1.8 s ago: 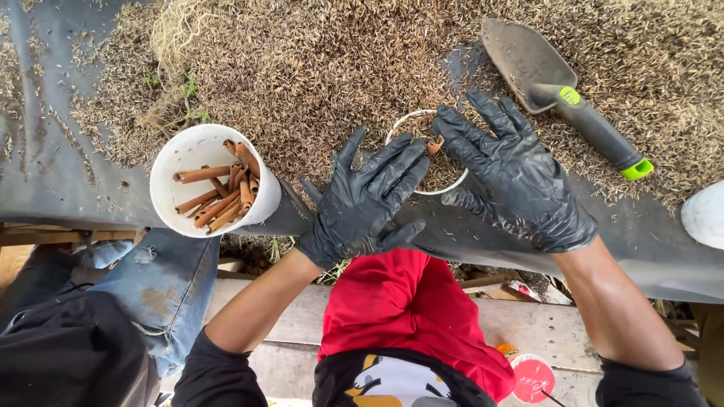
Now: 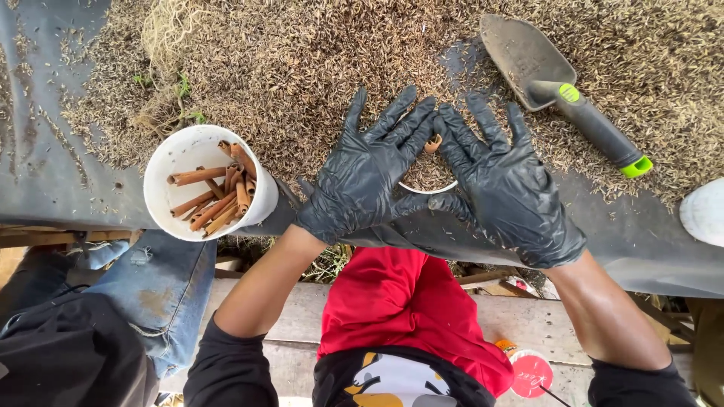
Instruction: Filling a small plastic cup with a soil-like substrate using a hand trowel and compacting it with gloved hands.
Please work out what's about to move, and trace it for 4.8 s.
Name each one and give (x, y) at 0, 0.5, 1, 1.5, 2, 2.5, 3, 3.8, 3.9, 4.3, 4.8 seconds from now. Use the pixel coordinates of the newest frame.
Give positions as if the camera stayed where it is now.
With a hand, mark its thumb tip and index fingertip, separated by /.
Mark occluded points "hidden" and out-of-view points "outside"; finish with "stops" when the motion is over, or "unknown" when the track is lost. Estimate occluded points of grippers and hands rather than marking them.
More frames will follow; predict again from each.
left hand: (361, 109)/(395, 83) (398, 129)/(414, 108) (445, 216)/(435, 115) (423, 238)/(416, 132) (417, 189)/(396, 99) (417, 188)/(380, 99) (399, 158)/(417, 111) (399, 190)/(400, 133) (408, 205)/(410, 125) (398, 168)/(428, 120) (436, 201)/(432, 117)
right hand: (439, 186)/(437, 121) (429, 212)/(436, 141) (443, 191)/(450, 122) (447, 214)/(422, 166) (414, 222)/(394, 148) (409, 213)/(390, 137) (397, 219)/(393, 125) (446, 204)/(409, 160) (454, 193)/(417, 158) (443, 193)/(417, 147) (434, 198)/(415, 147)

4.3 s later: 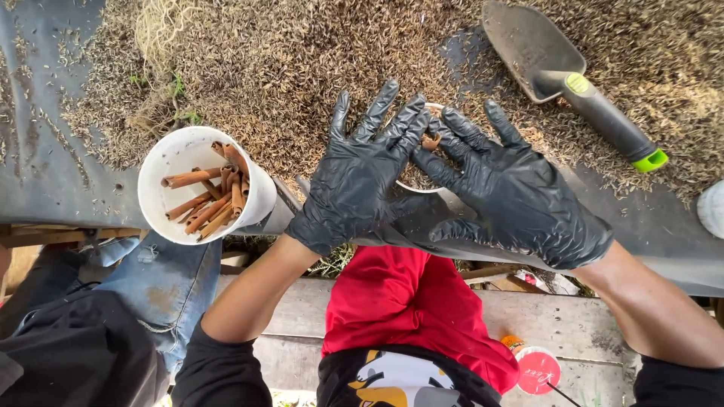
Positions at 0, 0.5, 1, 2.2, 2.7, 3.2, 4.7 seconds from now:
left hand: (397, 166)/(425, 116) (434, 200)/(429, 113) (403, 179)/(402, 95) (418, 238)/(423, 157) (416, 232)/(422, 155) (422, 212)/(426, 128) (424, 190)/(428, 105)
right hand: (440, 193)/(413, 146) (432, 198)/(411, 145) (495, 209)/(466, 134) (497, 174)/(465, 149) (447, 220)/(439, 164) (450, 184)/(430, 158) (454, 181)/(426, 128)

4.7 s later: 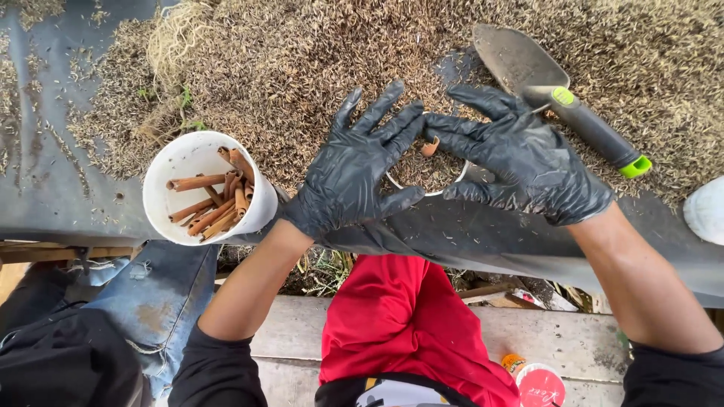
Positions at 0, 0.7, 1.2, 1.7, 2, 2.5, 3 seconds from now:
left hand: (424, 193)/(427, 111) (413, 219)/(420, 147) (391, 225)/(411, 165) (416, 216)/(427, 175) (377, 178)/(359, 173) (448, 191)/(391, 106) (418, 183)/(381, 134)
right hand: (453, 183)/(426, 132) (456, 206)/(442, 149) (451, 205)/(442, 169) (454, 216)/(451, 158) (568, 111)/(570, 121) (454, 177)/(465, 110) (434, 174)/(456, 101)

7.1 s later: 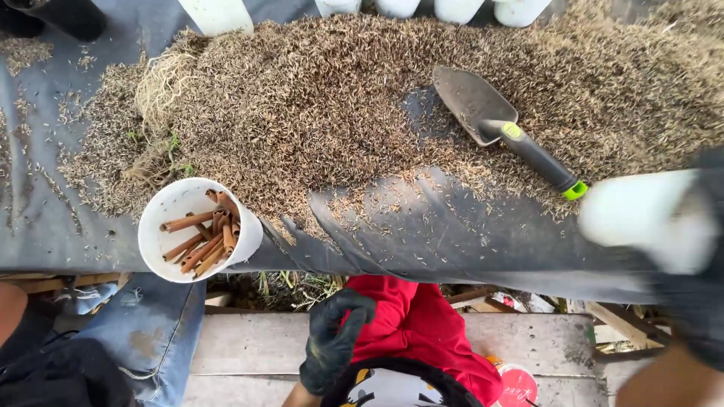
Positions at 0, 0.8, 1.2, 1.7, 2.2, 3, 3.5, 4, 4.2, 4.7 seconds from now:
white plastic cup with drainage holes: (628, 211) (402, 215) (405, 211) (418, 185) (436, 122) (397, 190) (443, 187) (462, 183) (466, 187) (448, 198)
left hand: (362, 305)/(370, 309) (398, 258)/(356, 210) (404, 257)/(367, 202) (379, 252)/(342, 205) (362, 250)/(337, 216) (339, 259)/(315, 231) (341, 260)/(337, 235) (364, 258)/(357, 234) (376, 260)/(367, 233) (401, 267)/(389, 227)
right hand: (565, 247)/(617, 194) (422, 259)/(435, 178) (415, 251)/(416, 198) (442, 206)/(442, 187) (477, 115)/(458, 147) (422, 200)/(423, 189) (487, 173)/(476, 183) (493, 167)/(484, 170) (494, 170)/(484, 169) (489, 182)/(491, 209)

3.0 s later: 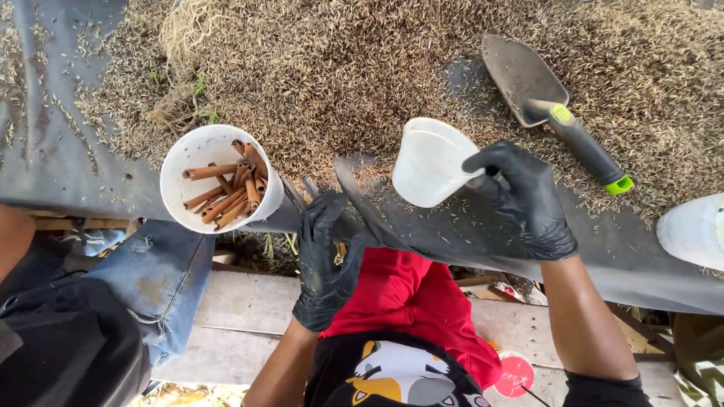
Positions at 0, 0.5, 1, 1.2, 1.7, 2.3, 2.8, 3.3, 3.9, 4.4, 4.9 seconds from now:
white plastic cup with drainage holes: (436, 163) (481, 166) (505, 163) (508, 168) (489, 176) (463, 195) (449, 187) (407, 187) (409, 190) (398, 188) (396, 191)
hand trowel with grey and green handle: (555, 113) (555, 113) (555, 113) (555, 113) (555, 113) (555, 113) (564, 118) (691, 75) (600, 85) (582, 90) (517, 103)
left hand: (366, 228)/(346, 196) (369, 229)/(369, 203) (395, 229)/(396, 203) (408, 232)/(406, 202) (433, 243)/(430, 199) (443, 235)/(403, 176) (457, 227)/(404, 156) (419, 221)/(358, 163) (420, 224)/(360, 168) (414, 222)/(353, 169) (414, 226)/(347, 166)
right hand: (461, 176)/(463, 165) (530, 156)/(515, 165) (540, 149)/(529, 152) (540, 153)/(528, 152) (534, 165)/(531, 194) (536, 185)/(543, 171) (588, 157)/(610, 140) (715, 128)/outside (638, 123)/(638, 92) (592, 126)/(588, 104) (539, 148)/(539, 127)

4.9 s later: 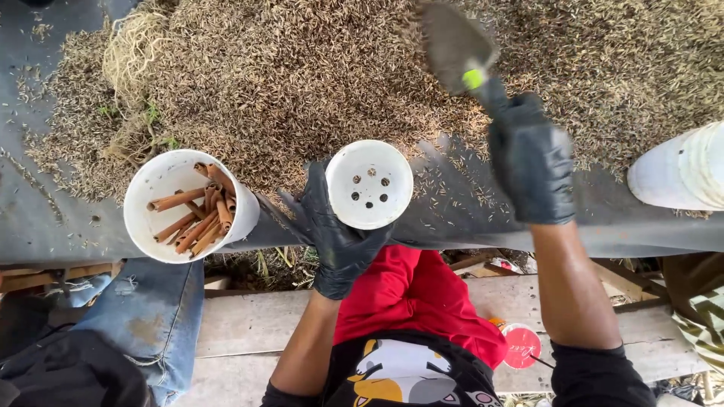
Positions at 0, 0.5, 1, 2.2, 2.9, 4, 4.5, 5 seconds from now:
hand trowel with grey and green handle: (474, 77) (459, 89) (541, 58) (490, 72) (586, 85) (567, 108) (539, 79) (474, 95)
right hand: (503, 117)/(499, 97) (498, 125)/(504, 128) (565, 111)/(566, 64) (513, 115)/(522, 74) (579, 139)/(608, 96) (572, 163)/(593, 120) (551, 141)/(570, 95) (500, 148)/(501, 110)

